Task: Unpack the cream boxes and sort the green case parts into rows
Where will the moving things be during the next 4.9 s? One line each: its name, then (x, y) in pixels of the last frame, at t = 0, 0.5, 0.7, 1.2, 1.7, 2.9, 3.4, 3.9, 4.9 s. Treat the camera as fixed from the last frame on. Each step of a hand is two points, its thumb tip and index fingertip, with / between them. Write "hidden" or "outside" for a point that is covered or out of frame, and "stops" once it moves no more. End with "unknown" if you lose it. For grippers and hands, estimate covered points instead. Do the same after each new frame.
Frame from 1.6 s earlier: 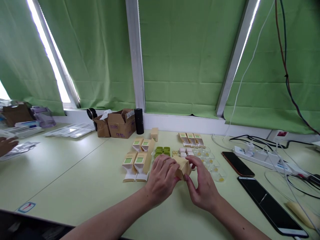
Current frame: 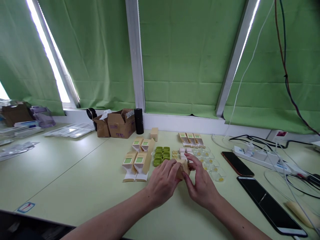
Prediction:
cream cardboard box: (182, 167) (181, 167) (181, 167) (179, 166) (179, 167) (175, 159) (165, 153) (165, 153) (171, 141)
small clear case with green lid: hidden hidden (179, 167) (179, 167) (181, 168) (194, 164) (184, 176) (184, 180) (184, 182)
left hand: (179, 176)/(181, 165) (176, 176)/(180, 166) (175, 176)/(181, 161) (174, 175)/(178, 156) (175, 175)/(180, 158) (170, 166)/(173, 149) (163, 153)/(160, 143) (159, 150)/(160, 147) (166, 137)/(167, 134)
right hand: (186, 173)/(187, 158) (195, 166)/(196, 155) (199, 165)/(197, 158) (193, 171)/(187, 164) (186, 170)/(184, 169) (199, 157)/(198, 159) (187, 169)/(187, 172) (187, 173)/(185, 176) (176, 144)/(174, 144)

